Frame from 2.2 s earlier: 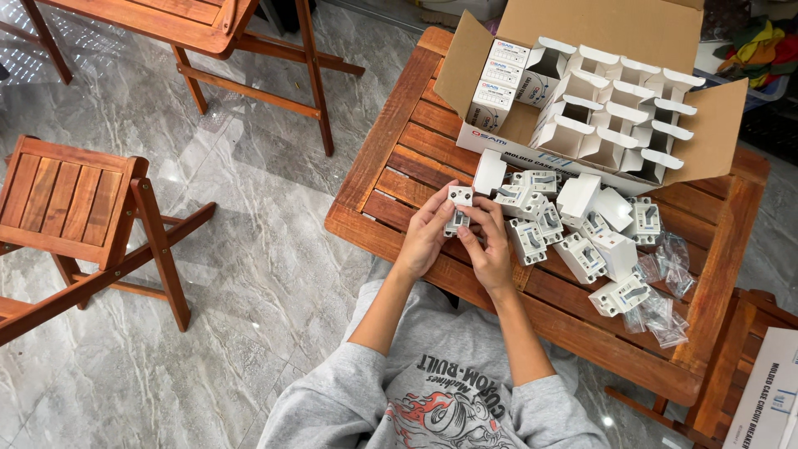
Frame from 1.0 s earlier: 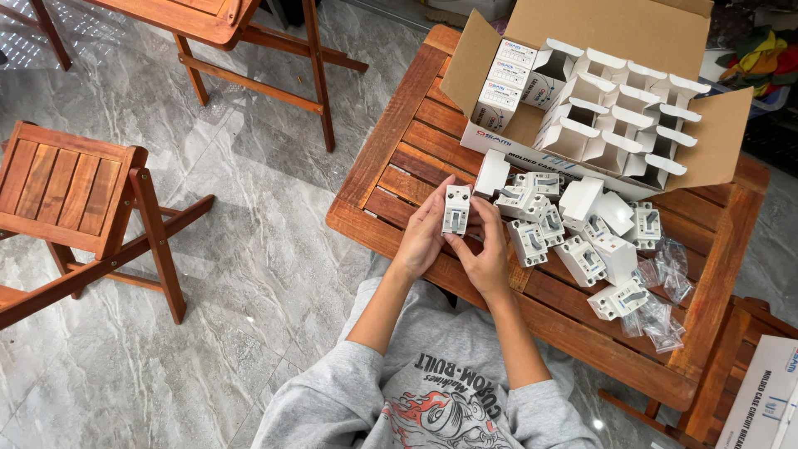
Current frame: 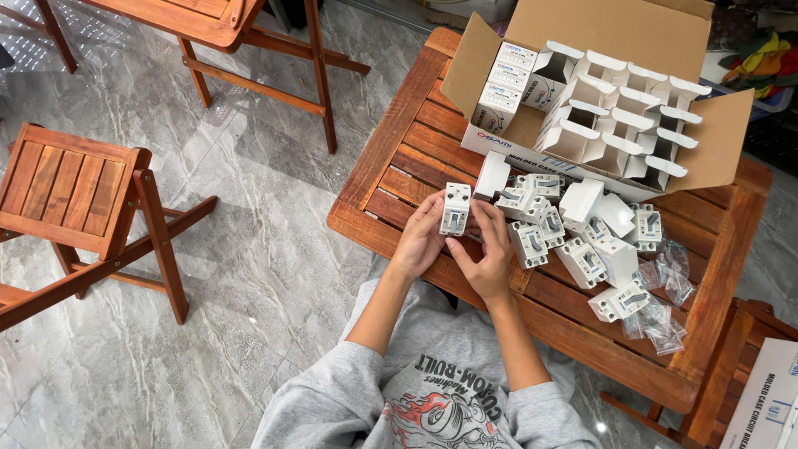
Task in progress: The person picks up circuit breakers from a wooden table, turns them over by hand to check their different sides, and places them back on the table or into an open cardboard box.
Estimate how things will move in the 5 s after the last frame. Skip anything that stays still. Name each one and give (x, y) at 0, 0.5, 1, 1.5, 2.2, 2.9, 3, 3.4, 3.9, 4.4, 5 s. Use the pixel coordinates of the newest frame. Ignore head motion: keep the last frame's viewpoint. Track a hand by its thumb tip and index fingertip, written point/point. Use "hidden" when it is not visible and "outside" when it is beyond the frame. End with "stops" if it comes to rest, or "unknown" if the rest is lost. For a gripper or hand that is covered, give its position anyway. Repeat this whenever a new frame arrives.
right hand: (449, 237)/(473, 199) (449, 235)/(468, 199) (461, 227)/(469, 204) (455, 228)/(466, 206) (454, 230)/(470, 202) (470, 229)/(478, 201) (470, 228)/(474, 200) (455, 234)/(466, 206) (444, 233)/(473, 215) (461, 230)/(478, 209) (483, 223)/(483, 205)

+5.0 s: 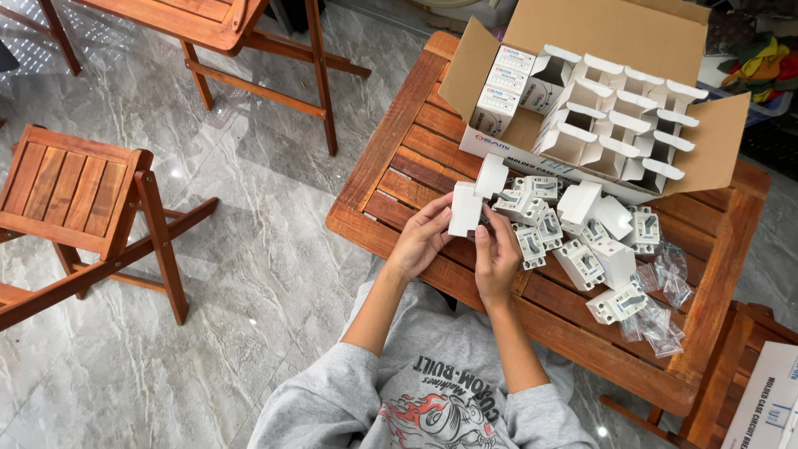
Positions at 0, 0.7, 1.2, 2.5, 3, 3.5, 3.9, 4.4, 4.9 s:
white circuit breaker: (465, 208) (468, 208) (469, 209) (459, 213) (464, 203) (466, 203) (467, 202) (471, 211) (486, 227)
left hand: (450, 213)/(456, 195) (451, 213)/(456, 193) (453, 213)/(458, 194) (444, 207)/(456, 197) (449, 209)/(454, 188) (447, 211)/(451, 189) (444, 211)/(451, 192) (456, 218)/(458, 196) (497, 175)/(502, 162)
right hand: (482, 226)/(483, 208) (486, 223)/(488, 205) (489, 223)/(491, 207) (447, 237)/(472, 203) (466, 227)/(481, 197) (482, 227)/(480, 201) (482, 230)/(483, 203) (448, 237)/(487, 201) (468, 230)/(492, 208)

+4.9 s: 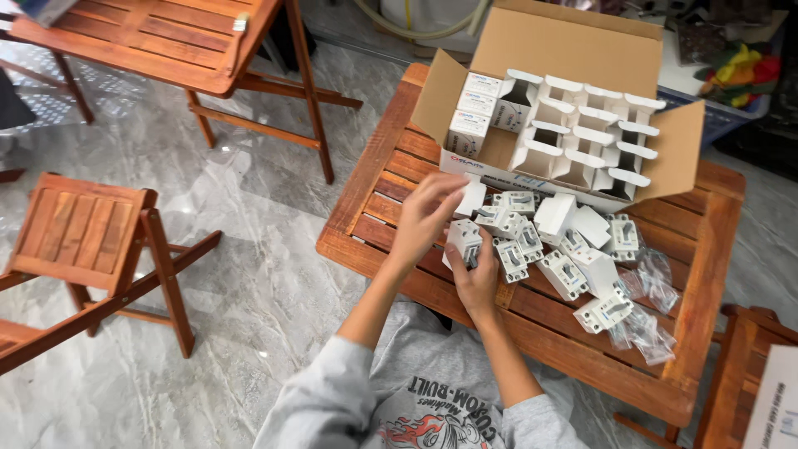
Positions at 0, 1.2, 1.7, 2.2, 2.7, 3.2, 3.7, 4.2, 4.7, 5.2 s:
white circuit breaker: (464, 243) (470, 249) (429, 243) (422, 244) (419, 245) (421, 250) (433, 255) (448, 266) stops
small white product box: (514, 102) (415, 198) (417, 250) (421, 252) (420, 254) (432, 248) (438, 252) (452, 264) stops
small clear bag of screws: hidden hidden hidden hidden hidden hidden (649, 274) (652, 273) (645, 271) (527, 251)
left hand: (464, 193)/(468, 181) (417, 197)/(403, 179) (442, 263)/(414, 222) (434, 261)/(411, 229) (440, 266)/(412, 230) (448, 270)/(414, 233) (445, 273)/(429, 242) (454, 289)/(443, 256) stops
right hand: (446, 246)/(469, 225) (452, 255)/(473, 239) (411, 256)/(436, 231) (418, 261)/(429, 233) (414, 266)/(426, 232) (419, 268)/(425, 259) (590, 289)/(595, 280) (650, 278)/(658, 257) (662, 264)/(661, 257) (579, 248)/(511, 241)

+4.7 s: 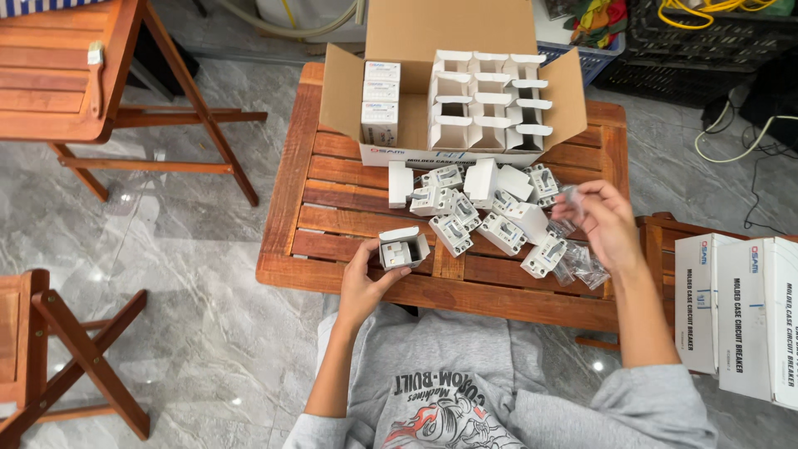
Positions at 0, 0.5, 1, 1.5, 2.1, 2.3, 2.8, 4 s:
small clear bag of screws: (569, 206) (466, 218) (450, 246) (414, 247) (405, 252) hidden hidden hidden
left hand: (408, 272)/(389, 245) (408, 272)/(386, 243) (405, 271)/(384, 241) (406, 271)/(386, 243) (403, 273)/(384, 244) (403, 272)/(384, 243) (402, 272)/(383, 243) (391, 271)/(368, 246)
right hand: (579, 196)/(577, 189) (510, 202)/(449, 213) (449, 242)/(442, 233) (418, 256)/(416, 238) (411, 254)/(403, 242) (409, 251)/(402, 250) (410, 255)/(406, 246) (405, 265)/(400, 256)

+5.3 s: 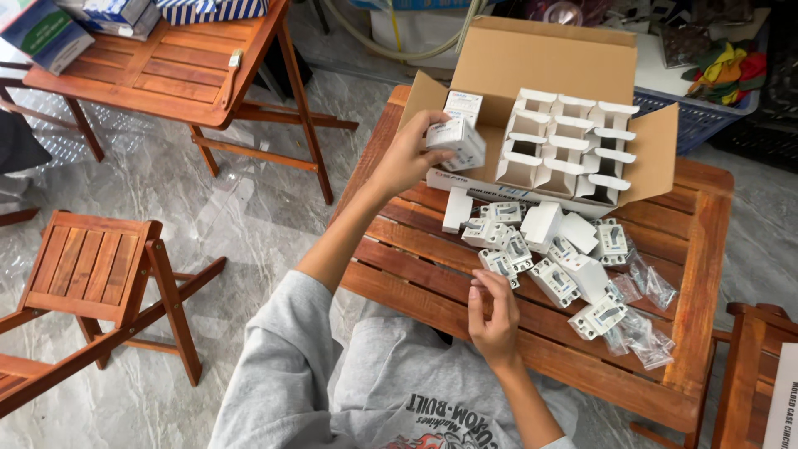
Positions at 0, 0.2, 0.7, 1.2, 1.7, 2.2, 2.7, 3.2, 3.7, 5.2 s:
small white product box: (455, 142) (448, 147) (448, 159) stops
white circuit breaker: (484, 233) (484, 233) (484, 233) (484, 233) (484, 233) (484, 233) (484, 233) (478, 243) (434, 265) (423, 258)
left hand: (452, 152)/(445, 117) (442, 161)/(453, 135) (427, 170)/(450, 154) (455, 196)/(454, 165) (479, 199)/(474, 176) (517, 277)/(522, 268) outside (395, 337)/(400, 313) (422, 279)/(427, 257) (399, 231)/(429, 224)
right hand: (475, 287)/(477, 272) (478, 288)/(478, 275) (478, 289)/(478, 279) (476, 290)/(474, 282) (478, 290)/(473, 281) (480, 300)/(467, 287) (495, 263)/(489, 253) (471, 260)/(499, 223) (438, 245)/(417, 236) (412, 271)/(419, 237)

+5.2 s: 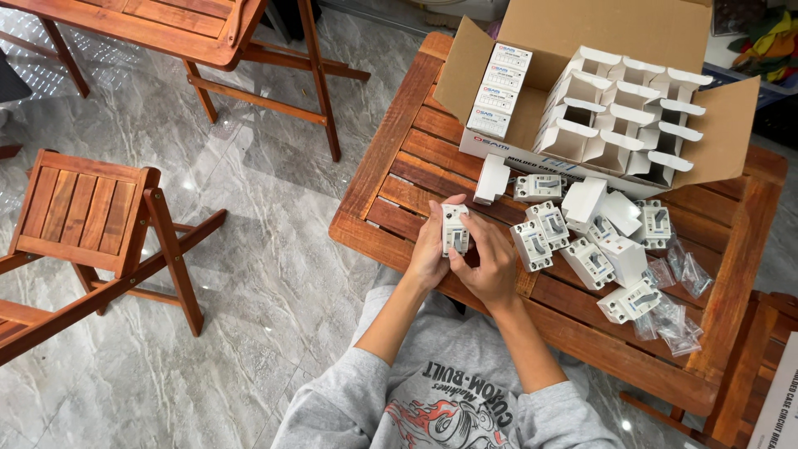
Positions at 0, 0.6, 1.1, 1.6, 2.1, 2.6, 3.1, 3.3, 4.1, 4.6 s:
right hand: (453, 246)/(462, 209) (438, 249)/(458, 213) (457, 248)/(462, 216) (467, 235)/(466, 216) (452, 244)/(449, 219) (451, 245)/(448, 221) (446, 248)/(461, 226) (437, 251)/(460, 217) (437, 252)/(472, 209) (444, 245)/(470, 212)

